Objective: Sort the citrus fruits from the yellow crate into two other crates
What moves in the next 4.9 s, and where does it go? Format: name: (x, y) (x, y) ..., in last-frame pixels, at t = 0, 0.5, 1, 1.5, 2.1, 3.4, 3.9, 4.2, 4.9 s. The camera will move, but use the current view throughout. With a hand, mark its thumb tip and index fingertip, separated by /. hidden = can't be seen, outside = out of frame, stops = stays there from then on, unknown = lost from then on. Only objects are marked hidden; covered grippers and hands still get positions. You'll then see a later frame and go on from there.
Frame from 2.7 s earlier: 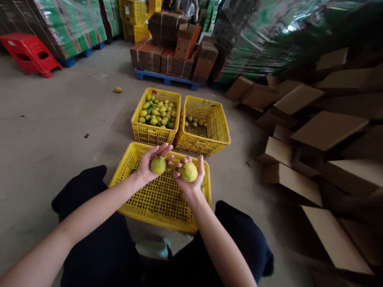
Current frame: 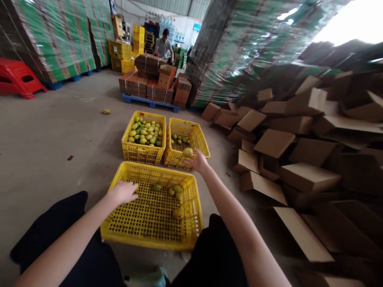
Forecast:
yellow lemon with greenish end: (138, 188) (138, 188) (138, 188) (148, 179) (161, 165) (112, 161) (145, 150) (144, 158) (158, 160)
dark green citrus fruit: (128, 193) (128, 193) (128, 193) (128, 193) (128, 193) hidden (175, 150) (181, 167) (173, 172)
left hand: (136, 196)/(138, 189) (141, 200)/(149, 196) (133, 198)/(134, 196) (137, 195)/(139, 186) (159, 159)/(163, 163) (109, 152)/(116, 151) (141, 147)/(148, 140) (140, 149)/(154, 157) (156, 162)/(156, 156)

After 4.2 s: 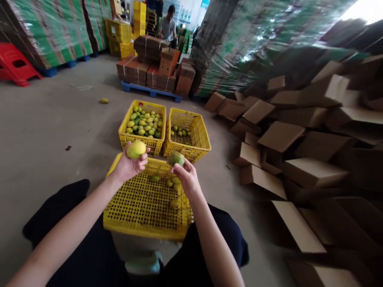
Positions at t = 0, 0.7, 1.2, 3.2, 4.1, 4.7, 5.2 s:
yellow lemon with greenish end: (136, 149) (151, 152) (154, 157) (161, 166) (173, 160) stops
dark green citrus fruit: (176, 159) (167, 165) (168, 162) hidden (157, 160) (157, 162) (157, 158)
left hand: (132, 140)/(148, 149) (149, 154)/(150, 147) (158, 168)/(152, 152) (163, 167)/(161, 161) (162, 170)/(157, 155) (161, 171)/(157, 156) (160, 166)/(158, 152)
right hand: (174, 163)/(174, 160) (162, 171)/(166, 159) (162, 170)/(169, 157) (161, 164)/(157, 162) (166, 165)/(171, 156) (164, 168)/(169, 155) (164, 167)/(172, 154)

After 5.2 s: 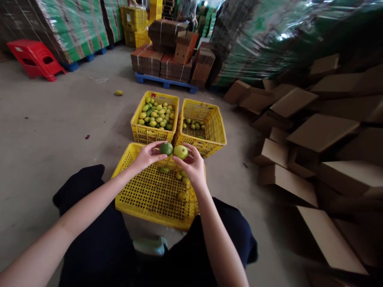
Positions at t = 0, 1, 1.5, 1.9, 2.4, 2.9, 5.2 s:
yellow lemon with greenish end: (180, 152) (182, 149) (182, 158) (181, 163) (177, 165) (176, 167) (200, 120)
dark green citrus fruit: (166, 148) (167, 149) (162, 158) (154, 163) (155, 158) (154, 162) hidden
left hand: (168, 157)/(168, 143) (169, 158)/(168, 140) (158, 152)/(171, 149) (155, 156)/(159, 152) (150, 151)/(159, 146) (153, 153)/(158, 148) (150, 169)/(149, 163)
right hand: (173, 157)/(182, 146) (180, 154)/(187, 147) (187, 150)/(180, 151) (185, 155)/(183, 151) (183, 155)/(179, 154) (183, 155)/(180, 157) (210, 133)/(203, 132)

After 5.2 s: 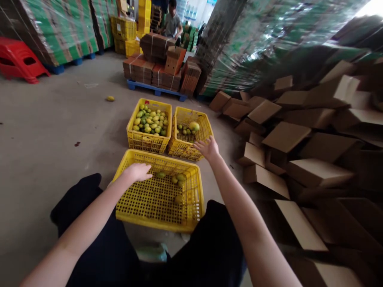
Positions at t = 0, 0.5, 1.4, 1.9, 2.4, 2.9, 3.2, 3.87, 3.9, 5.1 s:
round yellow lemon: (178, 199) (173, 189) (162, 169) (160, 156) (157, 153) (162, 151) (165, 149) (168, 157) (169, 158) (161, 164)
large pale green lemon: (181, 177) (181, 177) hidden hidden hidden (171, 172) (192, 154) (194, 165) (194, 165) (186, 169)
left hand: (151, 175)/(149, 169) (151, 180)/(160, 183) (161, 181)/(168, 160) (166, 164)/(164, 154) (165, 156)/(165, 156) (166, 158)/(167, 153) (165, 148)/(168, 154) (173, 165)/(173, 150) (174, 167)/(174, 149) (162, 153)/(167, 159)
right hand: (204, 139)/(198, 138) (165, 196)/(165, 193) (162, 162)/(157, 169) (174, 180)/(175, 179) (177, 180)/(177, 177) (170, 175)/(171, 172) (193, 156)/(191, 149) (183, 171)/(191, 157) (183, 170)/(192, 158) (187, 161)/(181, 156)

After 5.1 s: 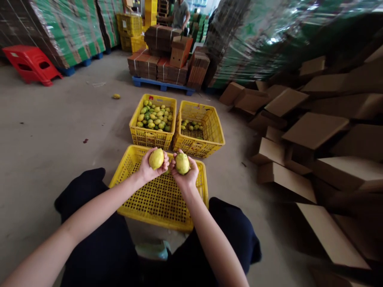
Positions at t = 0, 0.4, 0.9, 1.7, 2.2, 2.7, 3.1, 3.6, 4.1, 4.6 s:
round yellow lemon: (156, 159) (155, 158) (156, 160) (157, 154) (156, 163) (159, 160) (156, 160) (155, 159) (159, 211) (160, 154)
large pale green lemon: (182, 163) (175, 167) (176, 169) (177, 163) (177, 170) (182, 167) (184, 165) (184, 166) (208, 165) (211, 162)
left hand: (159, 147)/(164, 154) (153, 145)/(160, 142) (156, 149)/(160, 145) (151, 149)/(160, 148) (156, 147)/(158, 152) (155, 148)/(164, 144) (154, 150)/(162, 143) (154, 149)/(161, 144) (168, 214)/(166, 207) (161, 156)/(159, 156)
right hand: (186, 155)/(181, 150) (182, 154)/(177, 154) (183, 157)/(178, 155) (188, 157)/(178, 153) (184, 156)/(179, 160) (189, 155)/(185, 154) (191, 156)/(190, 153) (192, 156)/(190, 152) (214, 159)/(212, 152) (217, 157)/(215, 151)

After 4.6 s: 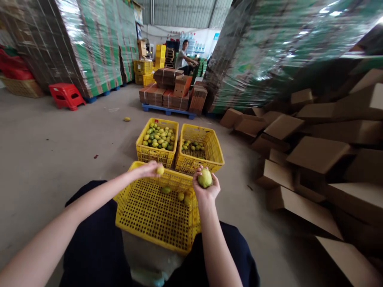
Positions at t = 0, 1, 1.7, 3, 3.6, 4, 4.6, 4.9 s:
large pale green lemon: (205, 178) (194, 150) hidden hidden hidden hidden hidden hidden
oval light green lemon: (166, 190) (166, 190) (166, 190) (165, 187) (166, 153) (168, 158) stops
small yellow lemon: (181, 196) (181, 196) hidden (173, 195) (182, 157) (181, 160) stops
left hand: (161, 171)/(159, 171) (142, 184)/(144, 177) (149, 208)/(148, 207) (168, 185)/(167, 186) (166, 154)/(168, 153) (170, 163)/(169, 153) stops
right hand: (209, 173)/(208, 168) (201, 148)/(197, 148) (176, 197)/(178, 195) (171, 190)/(172, 191) (180, 164)/(188, 157) (176, 165)/(185, 157) stops

